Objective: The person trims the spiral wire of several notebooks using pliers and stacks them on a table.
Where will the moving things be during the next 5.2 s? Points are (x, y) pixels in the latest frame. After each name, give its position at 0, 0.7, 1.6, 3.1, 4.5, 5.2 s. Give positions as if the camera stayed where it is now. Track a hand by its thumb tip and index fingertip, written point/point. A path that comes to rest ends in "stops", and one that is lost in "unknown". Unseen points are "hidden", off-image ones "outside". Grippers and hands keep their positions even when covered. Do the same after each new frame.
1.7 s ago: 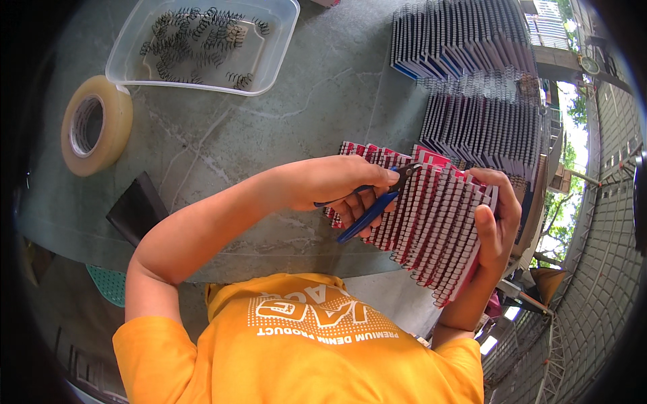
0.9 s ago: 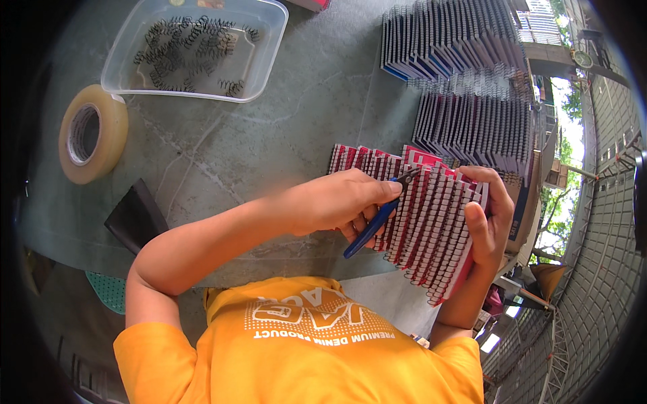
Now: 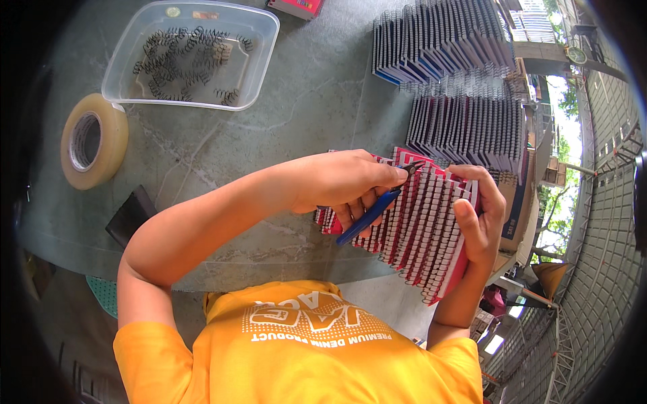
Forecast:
blue-handled cutting pliers: (384, 198) (390, 210) (388, 209) (422, 197) (238, 199) (238, 199)
tall stack of red spiral notebooks: (417, 222) (417, 224) (421, 229) (454, 250) (475, 324) (390, 180)
left hand: (409, 172)/(385, 214) (408, 188)/(391, 227) (411, 200)/(383, 228) (419, 212)/(395, 182) outside (340, 138)/(347, 150)
right hand: (454, 203)/(454, 176) (454, 204)/(452, 177) (479, 195)/(454, 176) (477, 190)/(456, 170) (541, 211)/(527, 184) (410, 192)/(394, 167)

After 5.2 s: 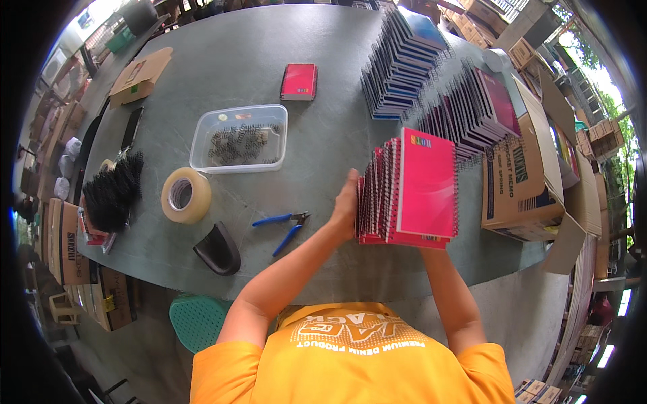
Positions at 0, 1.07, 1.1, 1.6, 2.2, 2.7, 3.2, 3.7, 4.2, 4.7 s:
tall stack of red spiral notebooks: (406, 192) (418, 241) (418, 239) (387, 207) (324, 46) (285, 56) (288, 43) (306, 50) stops
left hand: (357, 173)/(373, 184) (375, 198)/(381, 210) (375, 197)/(380, 209) (362, 178)/(362, 181) (295, 47)/(305, 55) (265, 47)/(282, 41) outside/(283, 3) (262, 11)/(291, 21) (255, 38)/(272, 52) (272, 54)/(300, 58)
right hand: (429, 197)/(409, 182) (427, 232)/(401, 220) (426, 230)/(401, 218) (399, 189)/(371, 186) (344, 45)/(322, 56) (321, 46)/(308, 59) (300, 8)/(296, 11) (344, 52)/(330, 62) (331, 55)/(313, 67) (328, 57)/(308, 62)

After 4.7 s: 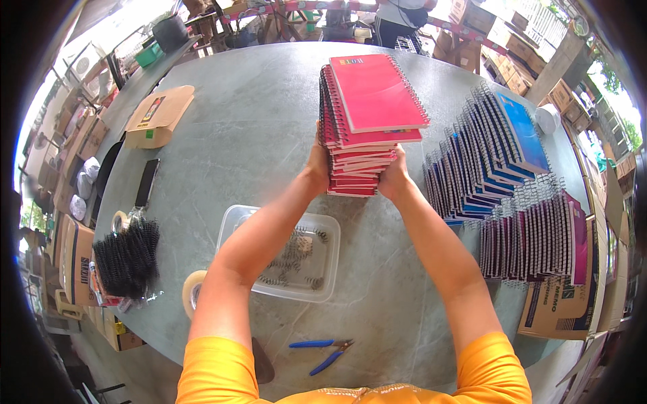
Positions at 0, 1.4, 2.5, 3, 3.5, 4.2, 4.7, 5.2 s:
blue-handled cutting pliers: (328, 351) (328, 351) (328, 351) (328, 351) (328, 351) (330, 332) (367, 333) (408, 183)
tall stack of red spiral notebooks: (366, 121) (353, 118) (351, 131) stops
left hand: (318, 123)/(354, 130) (279, 84)/(311, 83) (321, 324)/(331, 312) (334, 372)/(347, 362) (350, 364)/(345, 343) (332, 342)/(323, 322) (367, 341)/(361, 329) (417, 179)/(413, 188)
right hand: (390, 136)/(363, 138) (401, 49)/(374, 55) unknown

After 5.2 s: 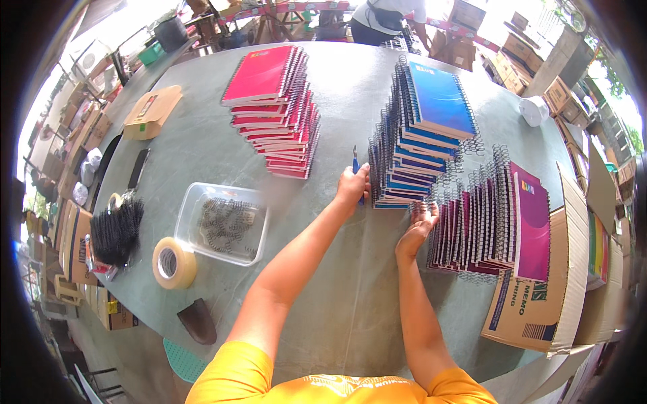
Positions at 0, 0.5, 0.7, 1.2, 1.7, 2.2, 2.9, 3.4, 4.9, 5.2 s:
blue-handled cutting pliers: (356, 167) (364, 135) (346, 144) (302, 248) (287, 286) (294, 285) (290, 289) (283, 288) (281, 290) (262, 274)
stack of blue spiral notebooks: (420, 133) (423, 136) (407, 150) (383, 241) (372, 293) (387, 292) (384, 312) stops
left hand: (365, 163)/(363, 172) (369, 138)/(366, 142) (347, 147)/(348, 149) (313, 246)/(312, 248) (304, 283)/(303, 282) (318, 287)/(318, 285) (308, 297)/(301, 282) (294, 299)/(293, 283) (294, 297)/(293, 291) (294, 291)/(293, 279)
right hand: (427, 212)/(427, 201) (427, 200)/(420, 188) (412, 214)/(407, 202) (403, 268)/(403, 255) (429, 292)/(408, 279) (449, 257)/(434, 247) (359, 232)/(349, 245) (317, 271)/(312, 273) (329, 270)/(313, 270) (327, 270)/(312, 270)

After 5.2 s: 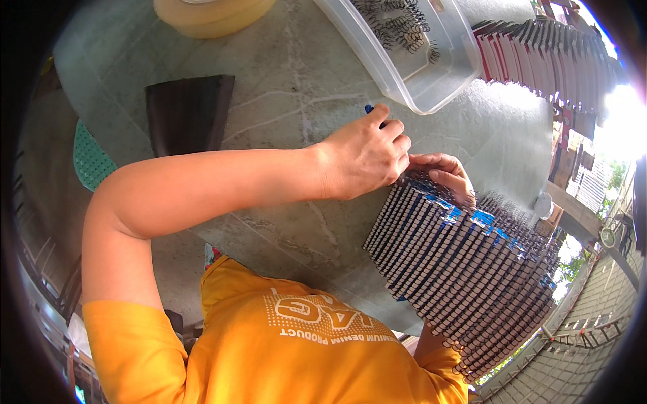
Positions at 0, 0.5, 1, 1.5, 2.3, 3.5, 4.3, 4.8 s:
blue-handled cutting pliers: (382, 123) (395, 174) (396, 180) (398, 184) (407, 184) (412, 192) (293, 123) (293, 123)
left hand: (374, 164)/(387, 151) (370, 164)/(385, 150) (370, 172)/(381, 162) (370, 174)/(381, 163) (373, 176)/(397, 162) (379, 202)/(385, 186) (369, 218)/(401, 179) (374, 178)/(394, 168)
right hand: (431, 177)/(414, 161) (434, 169)/(411, 164) (432, 164)/(414, 162) (435, 163)/(412, 163) (447, 159)/(416, 164) (441, 185)/(425, 176) (414, 172)/(411, 162) (414, 172)/(411, 167)

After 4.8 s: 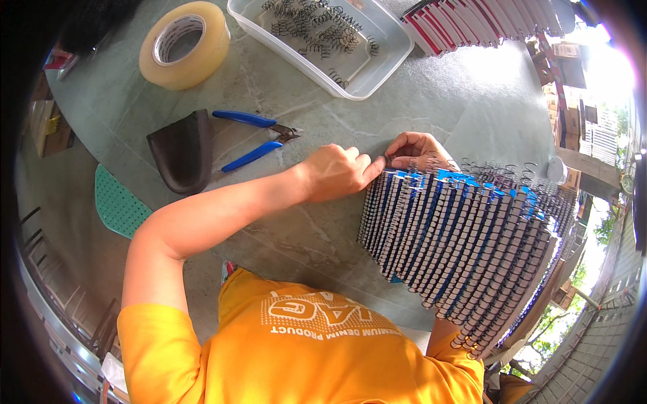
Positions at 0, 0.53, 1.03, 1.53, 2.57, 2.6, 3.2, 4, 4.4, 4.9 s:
blue-handled cutting pliers: (261, 136) (261, 136) (261, 136) (261, 136) (392, 172) (391, 171) (377, 162) (396, 168) (398, 169) (388, 162)
black wire coil offcut: (388, 161) (376, 139) hidden hidden hidden hidden hidden hidden hidden hidden
left hand: (357, 176)/(373, 162) (372, 178)/(371, 168) (375, 148)/(383, 139) (360, 38)/(360, 21) (413, 205)/(394, 188) (413, 204)/(394, 187) (355, 170)/(369, 145) (368, 163)/(384, 147) (374, 163)/(385, 150) (375, 169)/(383, 153)
right hand: (392, 161)/(390, 158) (394, 165)/(387, 161) (415, 138)/(414, 128) (430, 173)/(436, 163) (439, 142)/(415, 162) (437, 144)/(415, 163) (493, 148)/(429, 156) (435, 148)/(417, 170) (438, 147)/(417, 171) (456, 138)/(418, 172)

